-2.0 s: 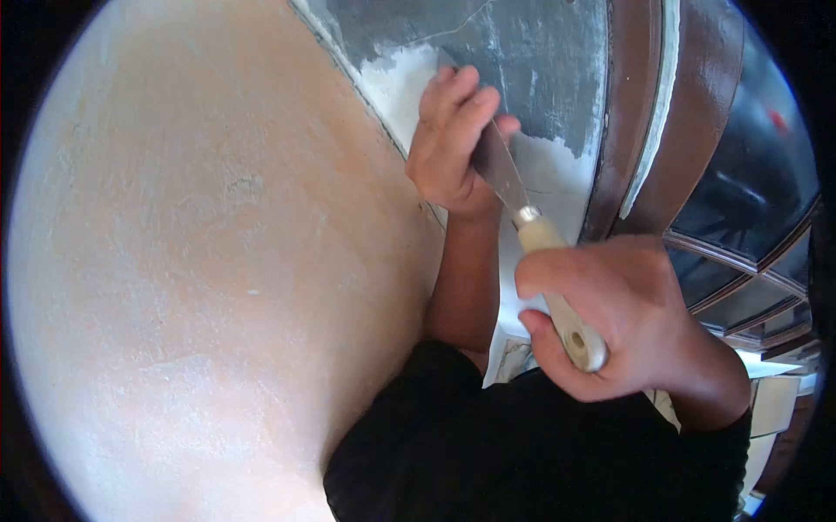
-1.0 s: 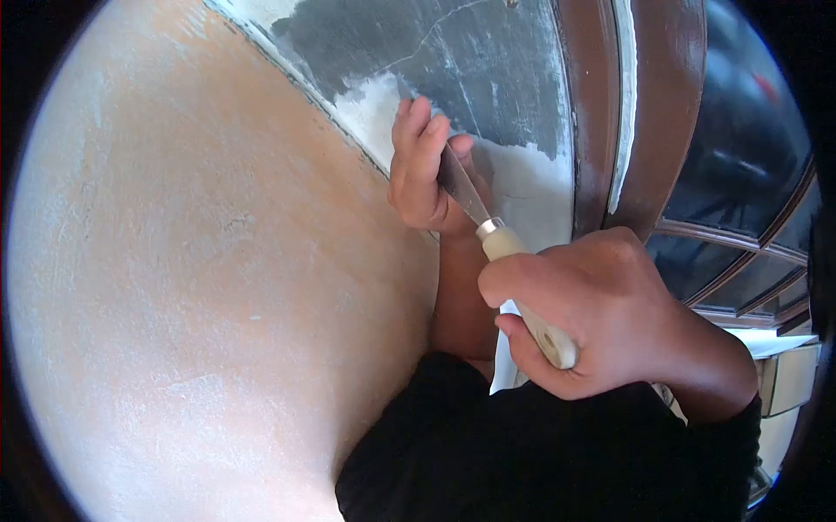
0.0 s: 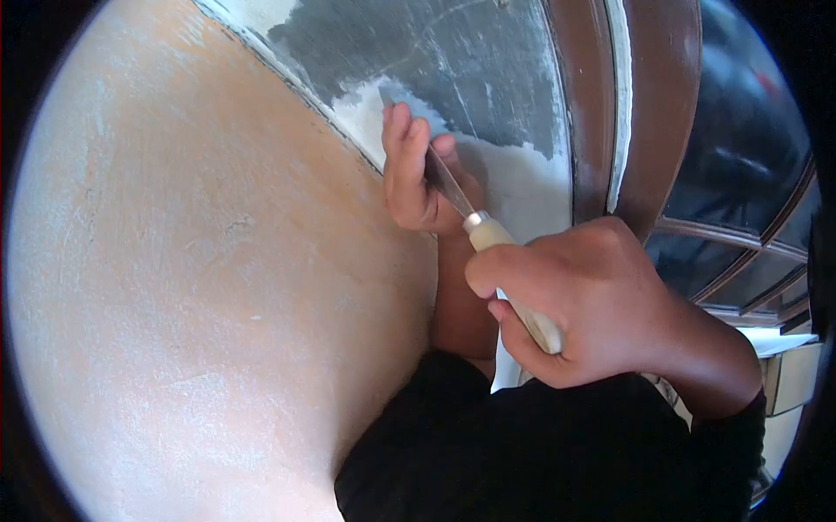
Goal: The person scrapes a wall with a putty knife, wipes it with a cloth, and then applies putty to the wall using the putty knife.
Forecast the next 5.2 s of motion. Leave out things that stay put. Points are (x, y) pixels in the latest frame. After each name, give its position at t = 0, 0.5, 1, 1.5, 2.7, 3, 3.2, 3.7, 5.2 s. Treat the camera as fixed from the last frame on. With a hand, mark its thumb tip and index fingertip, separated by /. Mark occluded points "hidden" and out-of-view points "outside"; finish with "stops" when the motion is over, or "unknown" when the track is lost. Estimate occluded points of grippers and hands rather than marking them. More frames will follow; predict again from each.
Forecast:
putty knife with cream handle: (473, 218) (478, 221) (478, 230) (479, 226) (492, 240) (491, 236) (491, 237) (485, 233) (492, 243)
right hand: (513, 313)/(504, 296) (516, 313)/(508, 297) (517, 321)/(505, 307) (514, 320)/(505, 304) (511, 331)/(503, 305) (511, 331)/(505, 306) (519, 326)/(512, 311) (519, 322)/(510, 311) (521, 334)/(514, 317)

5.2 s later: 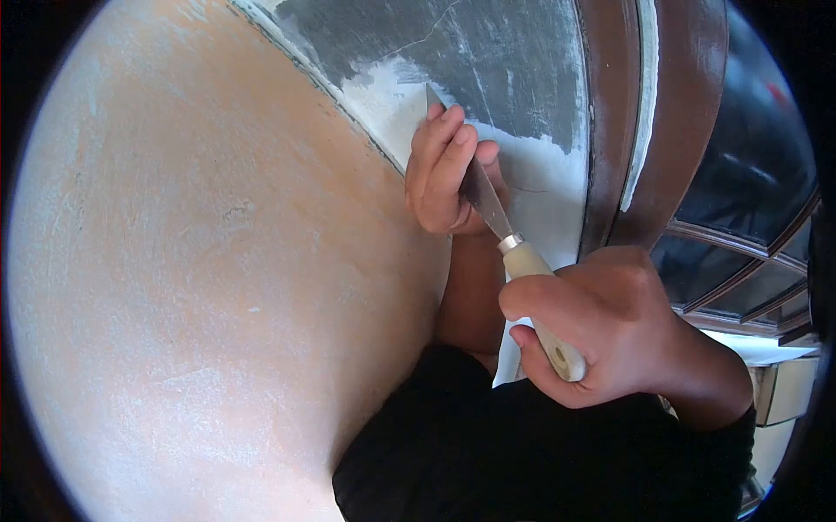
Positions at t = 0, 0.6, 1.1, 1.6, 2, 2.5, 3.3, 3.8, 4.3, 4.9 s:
putty knife with cream handle: (508, 239) (515, 238) (514, 239) (518, 241) (523, 243) (519, 245) (501, 222) (505, 232) (497, 226) (496, 222)
left hand: (496, 141)/(463, 128) (506, 140)/(470, 126) (510, 141)/(473, 125) (515, 144)/(480, 130) (517, 144)/(485, 131) (515, 143)/(477, 127) (506, 133)/(466, 119) (507, 138)/(470, 121) (498, 132)/(460, 118) (496, 131)/(455, 118)
right hand: (532, 334)/(528, 317) (527, 335)/(519, 309) (529, 332)/(521, 306) (533, 335)/(526, 310) (537, 335)/(531, 313) (532, 338)/(530, 321) (527, 318)/(512, 302) (527, 322)/(509, 307) (525, 318)/(501, 304) (522, 318)/(500, 302)

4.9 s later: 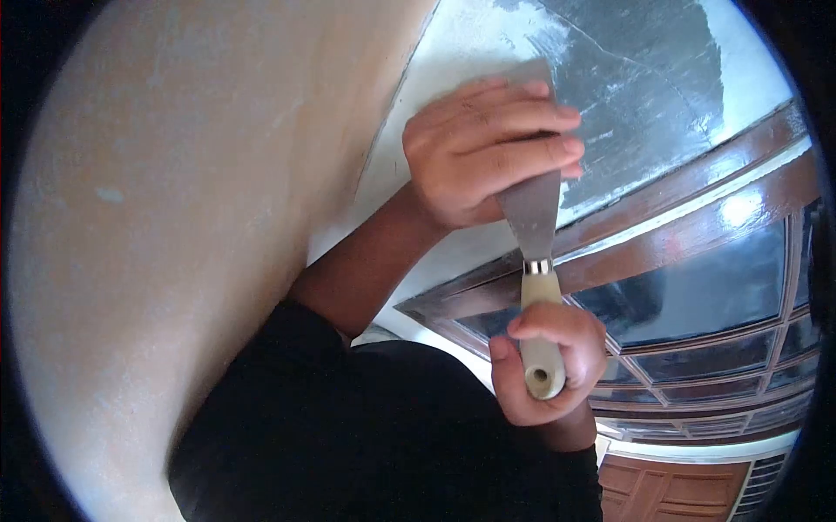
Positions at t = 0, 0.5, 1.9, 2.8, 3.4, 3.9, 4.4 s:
putty knife with cream handle: (537, 252) (536, 260) (534, 252) (525, 241) (524, 269) (523, 259) (534, 274)
left hand: (570, 176)/(577, 149) (568, 175)/(579, 146) (565, 170)/(573, 140) (557, 161)/(563, 132) (564, 189)/(568, 168) (570, 186)/(575, 161) (563, 186)/(569, 160)
right hand: (494, 341)/(513, 328) (492, 344)/(513, 333) (492, 342)/(510, 329) (479, 347)/(500, 338) (478, 359)/(496, 346) (478, 356)/(496, 338) (489, 358)/(508, 345)

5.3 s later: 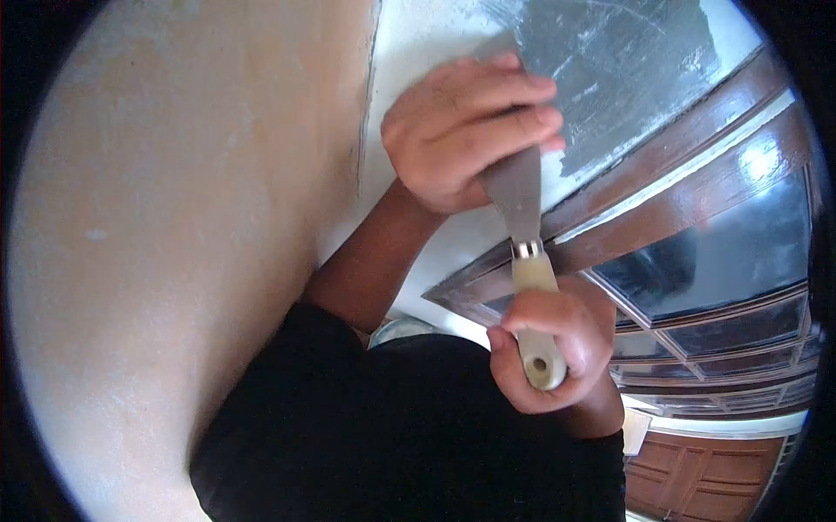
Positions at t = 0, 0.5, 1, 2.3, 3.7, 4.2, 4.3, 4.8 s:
putty knife with cream handle: (525, 235) (524, 244) (512, 230) (519, 229) (519, 209) (526, 238) (530, 235) (528, 230)
left hand: (554, 144)/(549, 114) (563, 151)/(556, 118) (553, 137)/(541, 107) (552, 135)/(542, 107) (552, 130)/(543, 95) (563, 148)/(559, 120) (565, 146)/(562, 119) (557, 137)/(551, 110)
right hand: (491, 331)/(503, 315) (491, 337)/(501, 326) (492, 334)/(499, 327) (490, 328)/(502, 324) (490, 318)/(504, 315) (493, 328)/(508, 319) (491, 329)/(507, 318) (506, 333)/(527, 316)

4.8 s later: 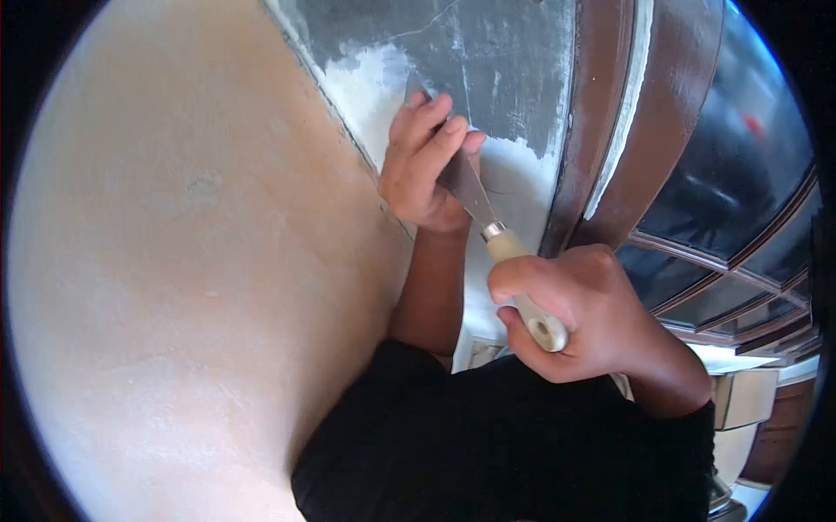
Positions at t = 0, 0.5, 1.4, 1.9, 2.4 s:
putty knife with cream handle: (490, 224) (512, 223) (453, 221) (455, 193) (459, 216)
left hand: (495, 136)/(467, 122) (490, 134)/(470, 122) (441, 124)/(416, 111) (438, 122)/(410, 110) (445, 130)/(418, 114)
right hand: (514, 316)/(511, 294) (530, 312)/(524, 286) (491, 315)/(479, 300) (492, 308)/(481, 285) (491, 315)/(480, 296)

